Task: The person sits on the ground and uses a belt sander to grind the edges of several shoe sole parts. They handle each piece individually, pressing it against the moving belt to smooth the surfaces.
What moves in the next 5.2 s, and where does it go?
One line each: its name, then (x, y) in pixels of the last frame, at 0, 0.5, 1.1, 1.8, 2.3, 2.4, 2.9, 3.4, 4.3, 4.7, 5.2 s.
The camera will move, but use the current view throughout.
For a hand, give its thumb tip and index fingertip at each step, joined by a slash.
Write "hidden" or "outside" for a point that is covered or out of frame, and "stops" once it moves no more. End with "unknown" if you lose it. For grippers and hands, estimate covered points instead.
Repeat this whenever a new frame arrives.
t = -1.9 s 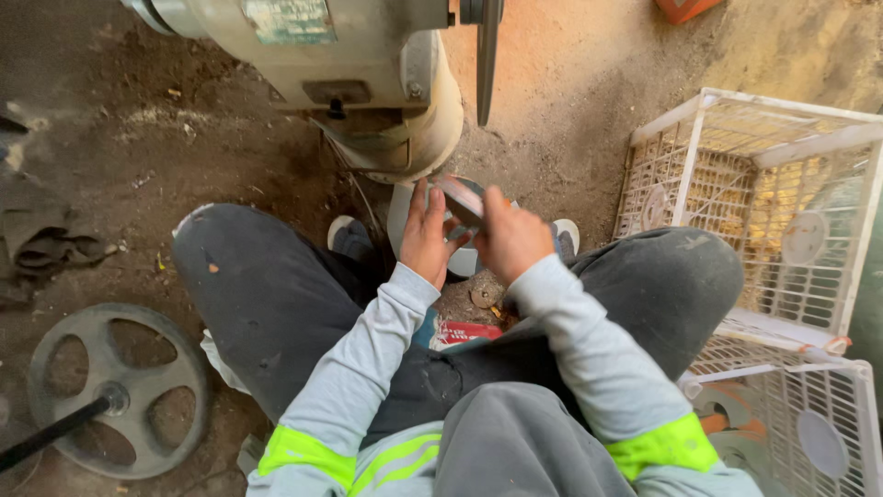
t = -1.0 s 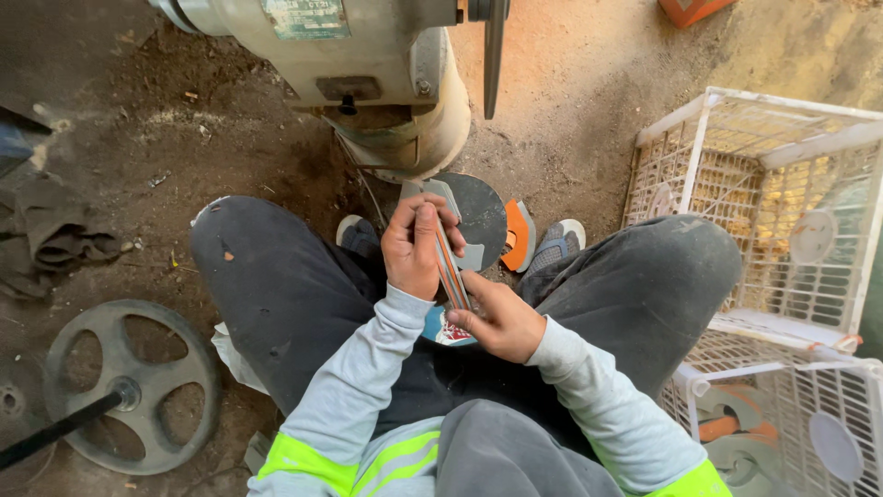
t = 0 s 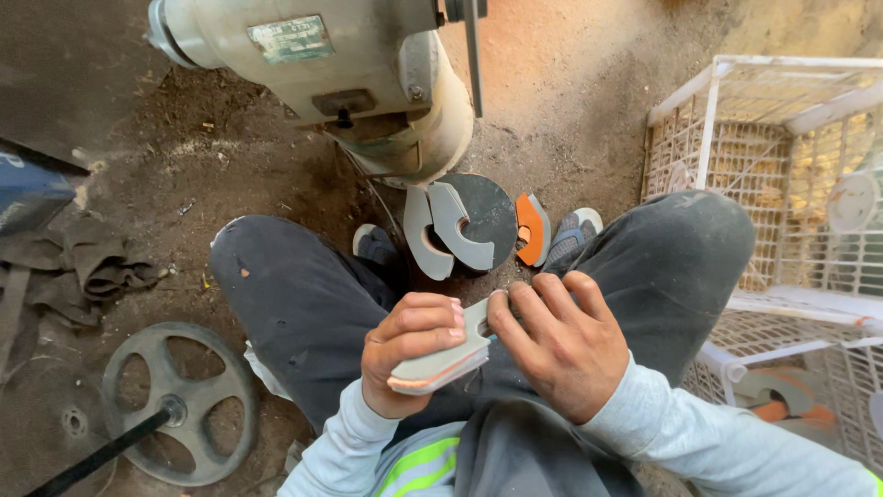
stack of grey and orange sole pieces: (448, 356) (446, 360) (460, 298) (800, 186) (678, 223) (674, 224) (714, 222) hidden hidden hidden hidden
grey curved sole piece: (450, 226) (450, 226) (450, 226) (450, 226) (450, 226) (450, 226) (450, 226) (457, 225) (510, 199) (518, 151) (492, 118)
left hand: (474, 366)/(461, 334) (476, 381)/(461, 337) (468, 300)/(465, 280) (617, 280)/(624, 248) (536, 266)/(534, 244) (526, 260)/(523, 240) (459, 242)/(453, 225) (423, 216)/(413, 212) (439, 247)/(422, 224) (529, 220)/(497, 181) (508, 176)/(506, 159)
right hand: (504, 329)/(497, 295) (517, 338)/(513, 303) (519, 332)/(524, 285) (761, 260)/(799, 241) (682, 244)/(683, 241) (684, 244)/(680, 242) (692, 234)/(700, 234) (472, 262)/(474, 232) (517, 226)/(523, 190) (519, 165)/(529, 149) (525, 119)/(502, 76)

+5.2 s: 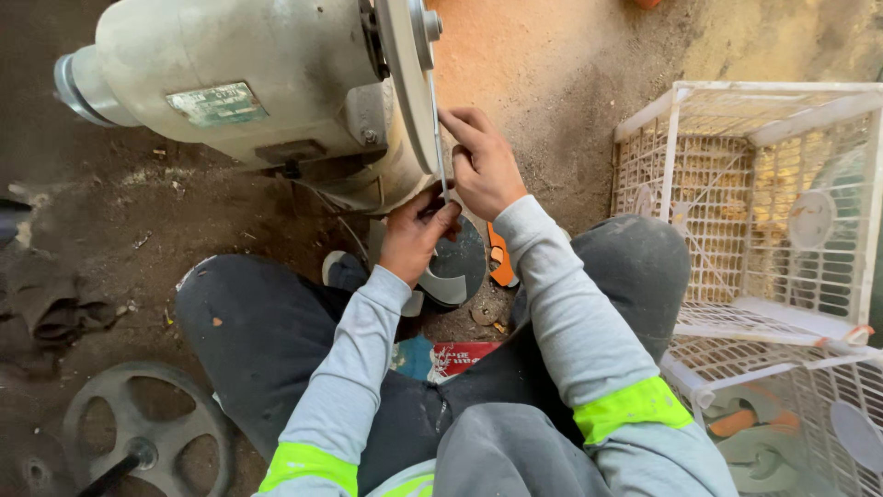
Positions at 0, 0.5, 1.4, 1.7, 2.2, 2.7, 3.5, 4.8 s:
grey curved sole piece: (439, 145) (441, 160) (440, 156) (448, 190) (435, 140) (440, 180) (442, 168) (443, 157)
left hand: (454, 210)/(453, 190) (460, 225)/(459, 200) (454, 217)/(455, 197) (461, 254)/(448, 218) (450, 203)/(449, 181) (456, 245)/(452, 218) (458, 235)/(455, 203) (469, 218)/(462, 194)
right hand: (466, 154)/(439, 112) (476, 172)/(443, 126) (465, 163)/(435, 117) (478, 187)/(448, 172) (460, 146)/(429, 104) (469, 184)/(440, 148) (469, 175)/(438, 141) (469, 154)/(443, 130)

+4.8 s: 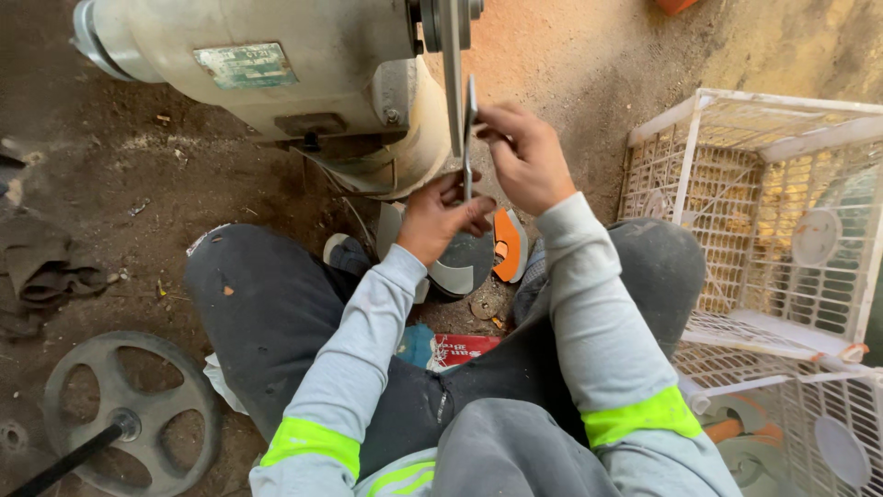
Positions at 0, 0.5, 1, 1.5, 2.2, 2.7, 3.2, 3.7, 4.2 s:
grey curved sole piece: (468, 138) (463, 139) (468, 153) (464, 155) (459, 141) (463, 193) (464, 182) (461, 162) (471, 197)
left hand: (488, 204)/(481, 179) (480, 197)/(487, 183) (487, 214)/(483, 195) (481, 211)/(484, 197) (477, 179)/(484, 164) (479, 245)/(449, 218) (485, 231)/(444, 186) (480, 200)/(482, 181) (454, 245)/(429, 197)
right hand: (496, 137)/(472, 109) (494, 146)/(464, 104) (500, 152)/(473, 129) (494, 155)/(465, 119) (488, 134)/(456, 92) (503, 189)/(483, 185) (516, 159)/(493, 145) (491, 146)/(458, 113) (540, 168)/(506, 153)

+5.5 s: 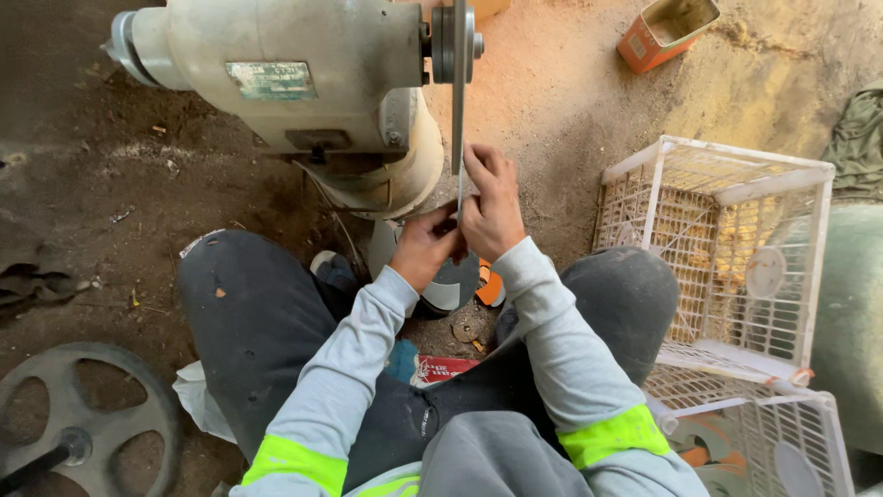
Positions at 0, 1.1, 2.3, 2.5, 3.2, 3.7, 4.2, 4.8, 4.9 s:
grey curved sole piece: (461, 179) (449, 231) (453, 243) stops
grey curved sole piece: (439, 293) (420, 264) (458, 252) (473, 254) (446, 242) (526, 220) (501, 269) stops
black curved sole piece: hidden hidden (423, 274) (423, 274) (423, 274) (423, 274) (423, 274) (405, 251) (403, 253)
left hand: (466, 231)/(472, 208) (422, 247)/(410, 217) (423, 234)/(414, 215) (444, 255)/(466, 272) (420, 221)/(424, 221) (408, 212)/(402, 195) (403, 217)/(399, 200) stops
right hand: (477, 198)/(461, 149) (463, 229)/(466, 215) (502, 240)/(494, 241) (510, 232)/(506, 237) (477, 260)/(479, 255) (543, 229)/(541, 224) (511, 223)/(513, 221) (434, 287)/(432, 264) (432, 282)/(431, 260)

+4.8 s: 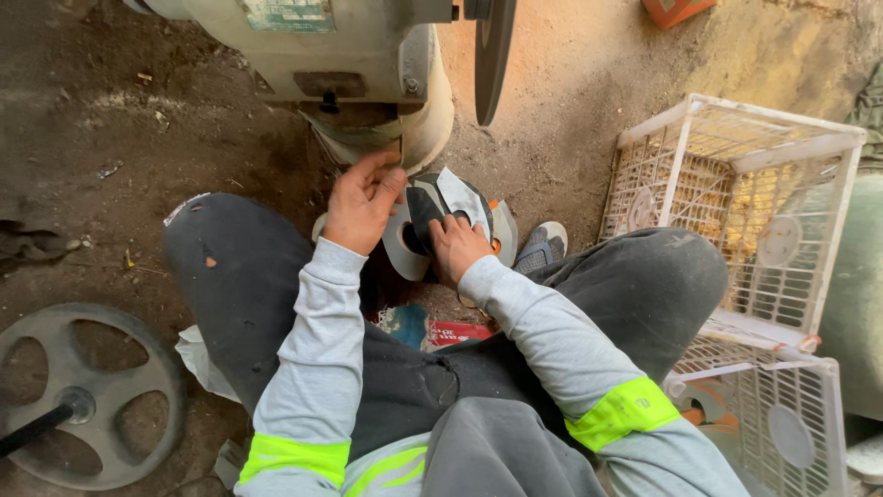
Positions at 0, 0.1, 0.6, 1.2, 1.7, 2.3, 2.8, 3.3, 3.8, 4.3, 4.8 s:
black curved sole piece: (422, 217) (420, 219) (442, 224) (487, 218) (480, 377) (548, 134) (612, 67) (587, 128) (605, 106) (617, 37) (605, 161)
left hand: (401, 173)/(398, 159) (406, 175)/(402, 160) (414, 183)/(405, 166) (428, 204)/(417, 185) (459, 312)/(473, 321) (501, 207)/(502, 194) (496, 184)/(496, 182) (492, 212)/(489, 182) (496, 219)/(491, 191) (488, 152)/(491, 160) (480, 223)/(467, 180)
right hand: (438, 257)/(436, 233) (436, 252)/(436, 228) (446, 256)/(442, 235) (489, 211)/(487, 200) (482, 275)/(475, 277) (510, 151)/(503, 119) (511, 136)/(494, 90) (520, 146)/(508, 115) (528, 157)/(510, 127) (506, 117)/(488, 58) (544, 174)/(514, 158)

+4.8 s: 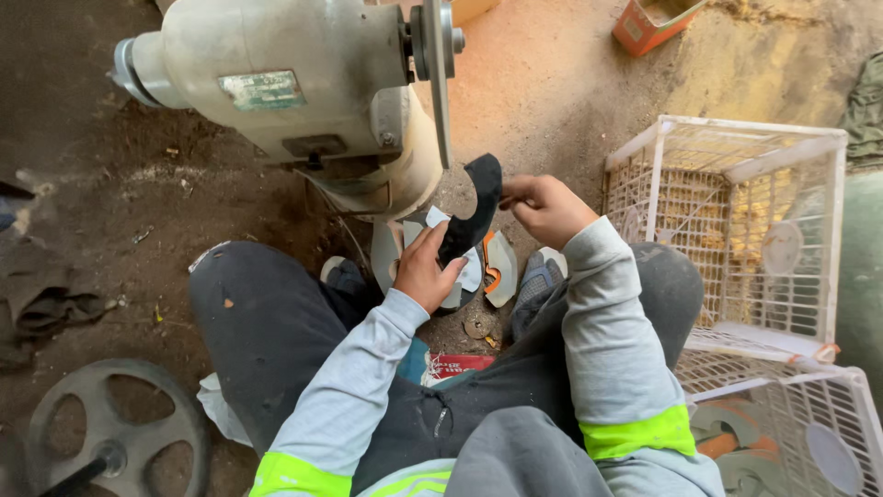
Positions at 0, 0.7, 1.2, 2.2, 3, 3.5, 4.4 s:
black curved sole piece: (479, 211) (457, 168) (489, 220) (463, 170) (458, 161) (468, 208) (459, 195)
left hand: (464, 258)/(446, 219) (461, 216)/(468, 216) (492, 271)/(463, 251) (491, 213)/(487, 197) (489, 207)/(481, 189) (486, 255)/(458, 227) (485, 251)/(462, 227)
right hand: (517, 207)/(488, 195) (477, 181)/(456, 132) (512, 233)/(503, 203) (490, 167)/(462, 132) (483, 148)/(457, 116) (507, 201)/(487, 196) (492, 191)/(461, 178)

